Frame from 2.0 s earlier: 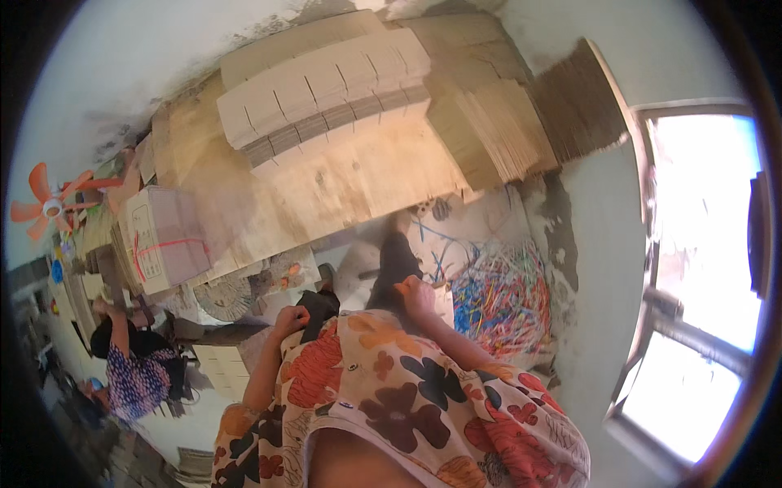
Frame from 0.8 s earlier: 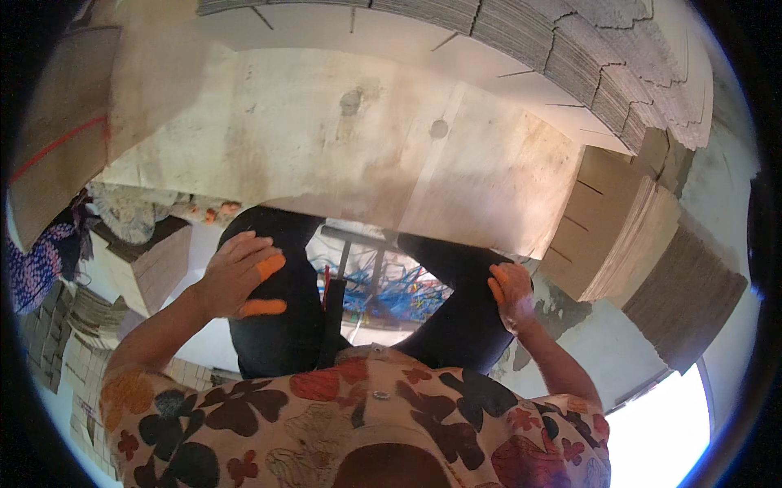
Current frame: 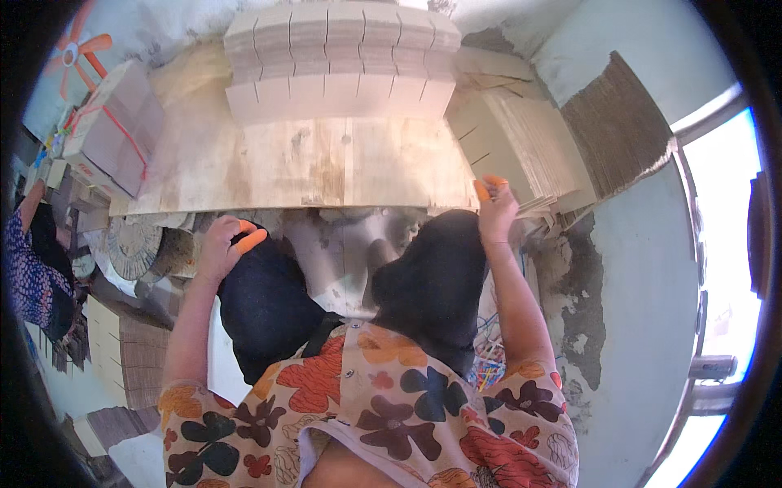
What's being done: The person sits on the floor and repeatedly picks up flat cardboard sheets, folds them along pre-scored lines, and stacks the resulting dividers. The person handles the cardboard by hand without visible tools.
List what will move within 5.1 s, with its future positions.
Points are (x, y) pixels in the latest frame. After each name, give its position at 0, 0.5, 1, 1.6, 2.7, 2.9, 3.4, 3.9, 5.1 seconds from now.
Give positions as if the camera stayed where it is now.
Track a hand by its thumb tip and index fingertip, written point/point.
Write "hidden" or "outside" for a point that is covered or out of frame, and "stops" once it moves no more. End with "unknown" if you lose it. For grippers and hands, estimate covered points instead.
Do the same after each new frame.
long slotted cardboard strip: (342, 98) (342, 98) (342, 98) (339, 104) (336, 150) (342, 158) (356, 171) (381, 179) (385, 178)
long slotted cardboard strip: hidden hidden hidden hidden (355, 90) (355, 90) (355, 90) (348, 93) (350, 114)
short slotted cardboard sheet: (481, 144) (481, 144) (494, 149) (496, 98) (472, 105) (463, 108) (462, 113) (476, 111) (462, 109)
left hand: (259, 239)/(252, 233) (259, 223)/(253, 222) (369, 115)/(360, 105) (396, 88)/(399, 81) (411, 140)/(413, 143) (423, 149)/(425, 149) (430, 161)/(435, 158) (406, 100)/(403, 78) (419, 114)/(418, 112)
right hand: (478, 185)/(487, 180) (511, 190)/(527, 175) (527, 179)/(537, 182) (501, 165)/(517, 156) (477, 160)/(493, 140) (469, 163)/(484, 144) (462, 169)/(478, 148) (468, 179)/(491, 150) (461, 179)/(480, 144)

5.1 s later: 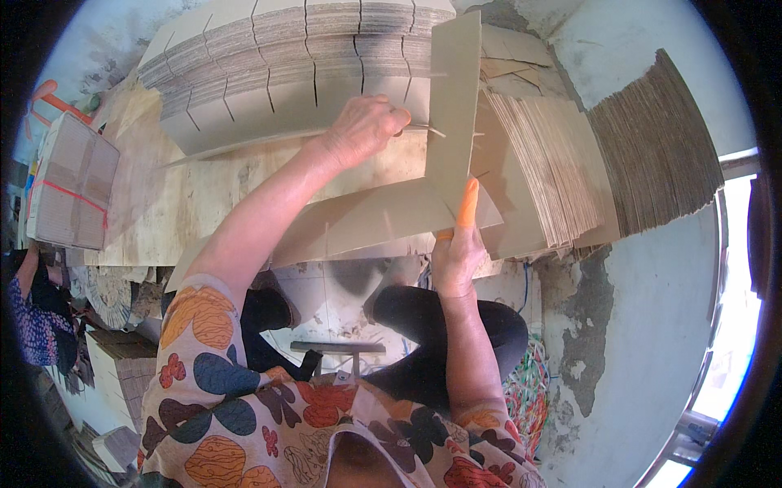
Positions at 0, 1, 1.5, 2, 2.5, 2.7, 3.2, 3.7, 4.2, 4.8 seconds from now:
long slotted cardboard strip: (346, 223) (352, 248) (349, 270) (349, 281) (341, 263) (338, 259) (331, 245) (323, 239) stops
long slotted cardboard strip: (299, 135) (355, 203) (357, 221) (361, 235) (347, 218) (341, 212) (328, 200) (314, 196) stops
long slotted cardboard strip: (297, 104) (297, 104) (308, 162) (311, 158) (312, 141) (317, 148) (311, 168) (300, 166) (293, 176) (240, 225)
short slotted cardboard sheet: (453, 122) (460, 148) (466, 165) (467, 179) (445, 169) (434, 177) (421, 168) (426, 182) stops
left hand: (392, 127)/(390, 126) (408, 130)/(403, 102) (386, 183)/(383, 157) (395, 141)/(399, 133) (412, 119)/(416, 118) (418, 128)/(417, 128) (364, 146)/(360, 121) (271, 174)/(269, 138) (240, 177)/(229, 148) (285, 248)/(275, 215)
right hand: (448, 224)/(475, 182) (443, 246)/(472, 212) (448, 268)/(475, 237) (443, 287)/(469, 258) (437, 276)/(457, 234) (440, 274)/(447, 221) (466, 237)/(453, 201) (525, 210)/(553, 191) (517, 216)/(541, 192) (523, 204)/(539, 193)

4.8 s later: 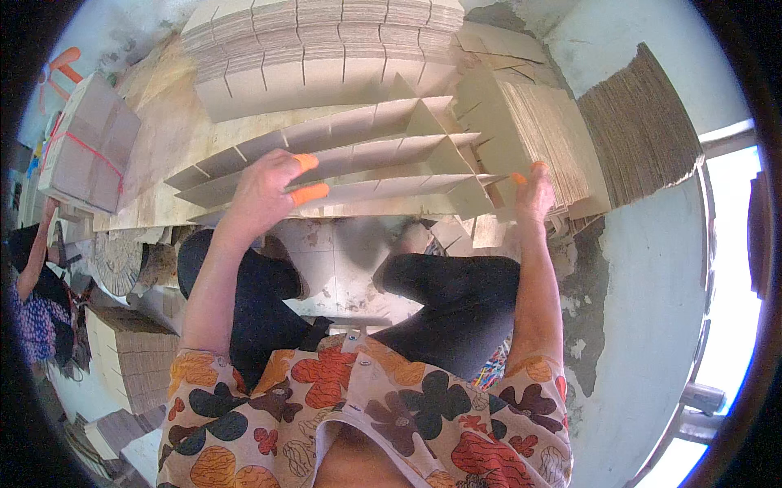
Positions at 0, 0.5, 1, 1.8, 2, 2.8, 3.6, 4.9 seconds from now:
long slotted cardboard strip: (342, 195) (342, 195) (326, 203) (309, 205) (320, 202) (320, 202) (318, 203) (295, 198)
long slotted cardboard strip: (332, 160) (326, 151) (306, 152) stops
long slotted cardboard strip: (318, 132) (318, 132) (318, 132) (318, 132) (283, 139) (291, 118) stops
short slotted cardboard sheet: (491, 134) (499, 127) (475, 110) (427, 122) (420, 127) (401, 134) (393, 147) (393, 147)
short slotted cardboard sheet: hidden hidden hidden hidden hidden (458, 146) (463, 156) (379, 120)
bunch of short slotted cardboard sheets: hidden (446, 122) (457, 163) stops
left hand: (317, 191)/(310, 161) (314, 195)/(304, 187) (359, 199)/(353, 175) (384, 192)/(377, 182) (366, 127)/(359, 116) (352, 109)/(348, 95) (370, 186)/(359, 173) (341, 191)/(336, 183)
right hand: (520, 176)/(535, 166) (536, 158)/(540, 154) (528, 151)/(537, 124) (476, 163)/(483, 124) (472, 173)/(472, 134) (443, 173)/(431, 130) (492, 160)/(505, 149) (401, 109)/(403, 73)

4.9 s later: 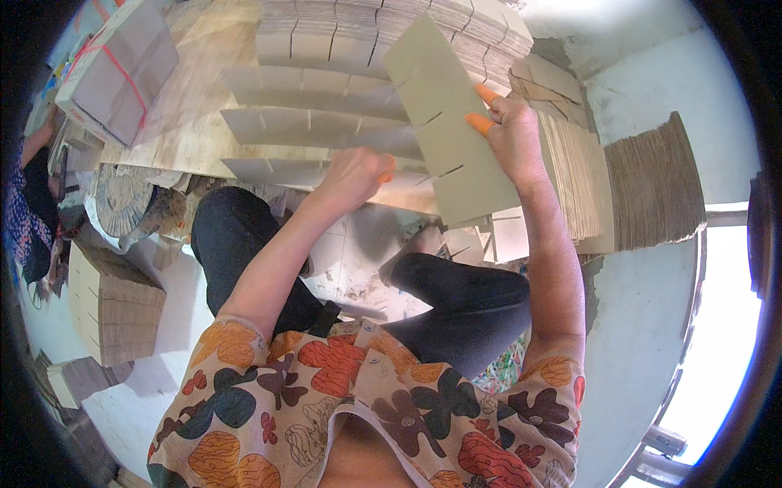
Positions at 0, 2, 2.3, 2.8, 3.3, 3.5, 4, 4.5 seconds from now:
long slotted cardboard strip: (330, 174) (353, 177) stops
short slotted cardboard sheet: (450, 122) (412, 146) stops
short slotted cardboard sheet: hidden (507, 181) (509, 169) (546, 138) (395, 110) (386, 112) (411, 113) (394, 110)
short slotted cardboard sheet: hidden hidden hidden hidden (322, 68) (306, 94) (246, 162) (236, 149)
left hand: (387, 179)/(384, 169) (371, 175)/(363, 152) (358, 177)/(350, 154) (342, 176)/(333, 152) (321, 138)/(338, 130) (296, 112)/(306, 113) (254, 144)/(239, 128) (334, 167)/(329, 168)
right hand: (472, 117)/(482, 86) (527, 187)/(553, 187) (531, 190)/(532, 196) (574, 163)/(577, 158) (447, 112)/(442, 126) (456, 119)/(449, 117) (458, 127)/(466, 110) (430, 114)/(438, 94)

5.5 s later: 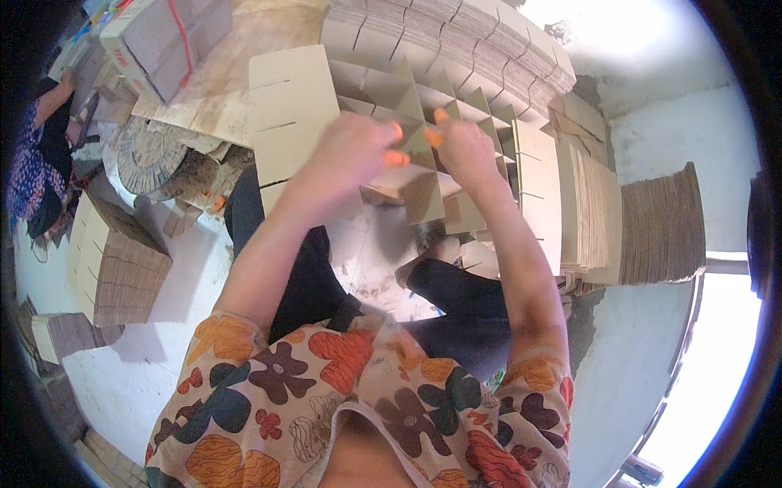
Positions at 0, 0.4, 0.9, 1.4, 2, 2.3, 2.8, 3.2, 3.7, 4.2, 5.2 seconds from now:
long slotted cardboard strip: (393, 183) (393, 183) (373, 174) (371, 167) (372, 172) (372, 177) (378, 176) (389, 177) stops
long slotted cardboard strip: (385, 85) (385, 85) (385, 85) (385, 85) (385, 85) (385, 85) (385, 85) (391, 84) (387, 86) (419, 97) (296, 73)
short slotted cardboard sheet: (293, 122) (299, 132) (407, 107) (401, 102) (390, 109) (382, 113) (378, 114) (378, 117) (376, 127) (372, 134) (372, 134)
short slotted cardboard sheet: (539, 195) (539, 195) (539, 195) (539, 195) (539, 195) (539, 195) (539, 195) (539, 195) (539, 195) (539, 195) (548, 169)
left hand: (393, 145)/(383, 133) (278, 94)/(265, 81) (350, 160)/(349, 146) (348, 155)/(348, 153) (354, 156)/(351, 151) (357, 152)/(355, 149) (360, 156)/(357, 150) (349, 80)/(345, 72) (334, 72)/(337, 69) (340, 68)/(358, 54) (293, 115)/(294, 98)
right hand: (423, 135)/(436, 117) (333, 177)/(362, 135) (442, 161)/(455, 135) (430, 148)/(440, 138) (415, 150)/(420, 147) (408, 163)/(409, 159) (404, 172)/(403, 161) (405, 180)/(404, 149) (396, 182)/(394, 158) (539, 193)/(569, 183) (575, 181)/(568, 179)

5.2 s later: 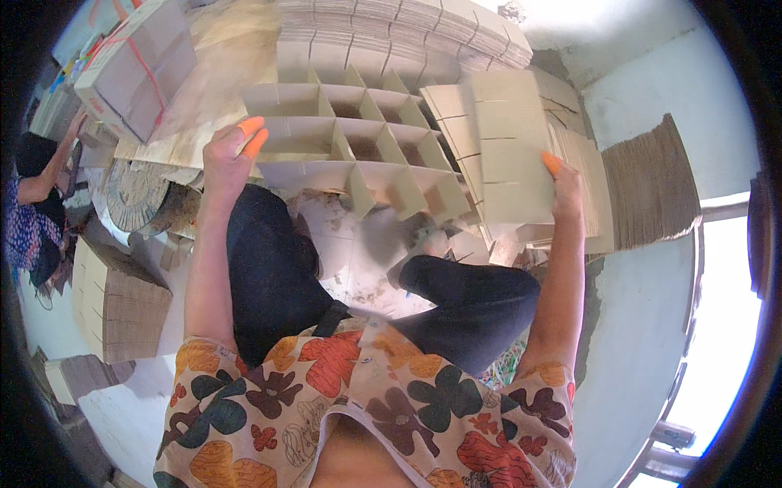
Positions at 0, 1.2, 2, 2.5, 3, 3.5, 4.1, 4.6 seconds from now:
long slotted cardboard strip: (369, 182) (312, 174) (311, 174) (312, 176) (317, 175) (347, 179) (390, 158) (404, 158)
long slotted cardboard strip: (354, 134) (354, 134) (354, 134) (354, 134) (354, 134) (324, 126) (396, 120) (416, 140)
long slotted cardboard strip: (345, 99) (345, 99) (345, 99) (345, 99) (345, 99) (336, 97) (397, 96) (421, 132)
short slotted cardboard sheet: (513, 146) (286, 108) (284, 117) (279, 122) (283, 139) (296, 147) hidden hidden
bunch of short slotted cardboard sheets: (464, 146) (464, 146) (464, 146) (464, 146) (464, 146) (464, 146) (479, 135) (578, 172)
left hand: (260, 137)/(258, 120) (290, 167)/(288, 159) (294, 165)/(292, 157) (293, 168)/(292, 160) (292, 169)/(290, 160) (290, 175)/(285, 141) (343, 129)/(371, 65) (334, 130)/(329, 113)
right hand: (548, 155)/(542, 154) (326, 99)/(328, 71) (309, 118)/(312, 105) (312, 134)/(312, 122) (310, 147)/(312, 145) (331, 131)/(343, 129) (512, 182)/(530, 162) (594, 198)/(599, 208)

